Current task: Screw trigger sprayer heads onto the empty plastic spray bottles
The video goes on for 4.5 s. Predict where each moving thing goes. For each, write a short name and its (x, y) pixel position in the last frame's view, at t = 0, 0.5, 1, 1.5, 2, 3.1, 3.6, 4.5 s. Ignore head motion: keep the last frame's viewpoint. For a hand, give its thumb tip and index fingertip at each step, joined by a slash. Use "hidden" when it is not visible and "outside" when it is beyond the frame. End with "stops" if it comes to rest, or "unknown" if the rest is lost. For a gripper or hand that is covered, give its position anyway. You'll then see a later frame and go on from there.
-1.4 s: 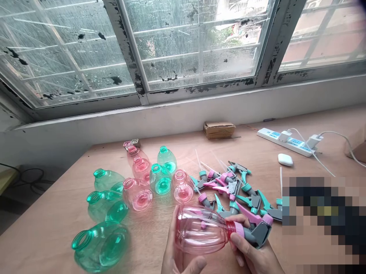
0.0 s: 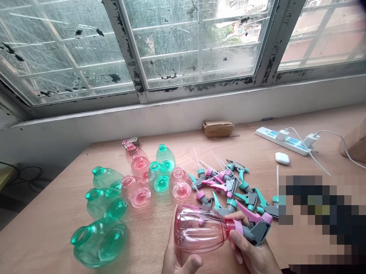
left hand: (195, 256)/(187, 209) (201, 247)/(186, 207) (200, 242)/(179, 207) (200, 243)/(182, 209) (198, 242)/(182, 207) (194, 243)/(185, 207) (197, 242)/(180, 205) (202, 241)/(180, 207)

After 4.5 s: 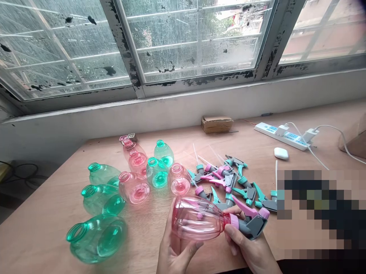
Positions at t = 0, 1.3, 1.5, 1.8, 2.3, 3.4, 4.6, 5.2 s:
left hand: (200, 236)/(178, 202) (204, 241)/(176, 200) (196, 245)/(181, 201) (201, 244)/(179, 201) (195, 236)/(185, 204) (198, 238)/(180, 202) (197, 242)/(183, 204) (196, 239)/(182, 203)

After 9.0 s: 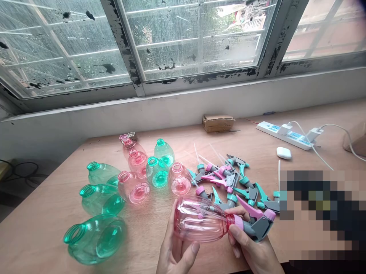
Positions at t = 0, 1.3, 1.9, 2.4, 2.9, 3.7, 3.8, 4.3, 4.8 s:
left hand: (197, 235)/(182, 199) (195, 238)/(176, 200) (192, 235)/(179, 202) (200, 241)/(174, 201) (194, 236)/(179, 202) (205, 248)/(177, 202) (201, 245)/(178, 202) (196, 248)/(181, 201) (200, 241)/(182, 202)

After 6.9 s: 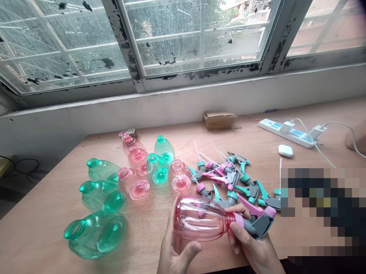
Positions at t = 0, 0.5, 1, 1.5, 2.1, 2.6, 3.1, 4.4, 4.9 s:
pink transparent plastic bottle: (201, 218) (202, 213) (202, 210) (202, 210) (202, 210) (202, 214) (204, 212) (203, 217) (197, 245)
pink and grey trigger sprayer head: (258, 224) (259, 222) (258, 223) (257, 222) (255, 221) (256, 220) (258, 222) (253, 216) (255, 249)
left hand: (199, 239)/(183, 198) (198, 231)/(179, 199) (192, 225)/(179, 200) (188, 222)/(175, 200) (178, 219)/(165, 201) (170, 218)/(162, 203) (183, 222)/(174, 206) (198, 233)/(180, 200) (166, 239)/(179, 203)
right hand: (231, 221)/(226, 214) (231, 219)/(229, 213) (230, 219)/(229, 214) (230, 219)/(228, 215) (227, 219)/(226, 215) (231, 218)/(230, 216) (233, 219)/(231, 215) (230, 215)/(229, 219) (234, 238)/(227, 238)

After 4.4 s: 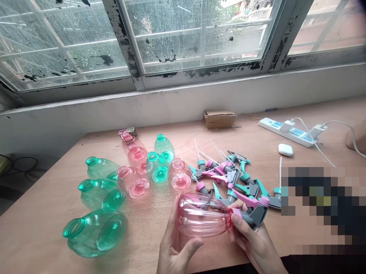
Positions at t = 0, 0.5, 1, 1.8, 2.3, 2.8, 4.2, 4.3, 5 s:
pink transparent plastic bottle: (203, 215) (197, 241) outside (211, 123) (206, 132) stops
pink and grey trigger sprayer head: (253, 215) (255, 247) (253, 254) (217, 104) (206, 111) stops
pink transparent plastic bottle: (180, 175) (180, 175) (180, 175) (180, 175) (180, 175) (180, 175) (185, 211) (192, 213) (193, 215)
pink and grey trigger sprayer head: (227, 174) (227, 174) (227, 174) (227, 174) (227, 174) (227, 174) (252, 231) (255, 237) (241, 227)
left hand: (197, 232)/(179, 199) (166, 238)/(179, 202) outside (175, 219)/(164, 196) (180, 219)/(171, 196) (178, 200)/(163, 185) (171, 227)/(186, 205) (175, 228)/(192, 207) (170, 211)/(169, 196)
right hand: (230, 213)/(229, 218) (234, 236)/(227, 236) (237, 231)/(237, 255) (212, 112)/(216, 113) (207, 118)/(210, 118) (214, 163)/(213, 154) unknown

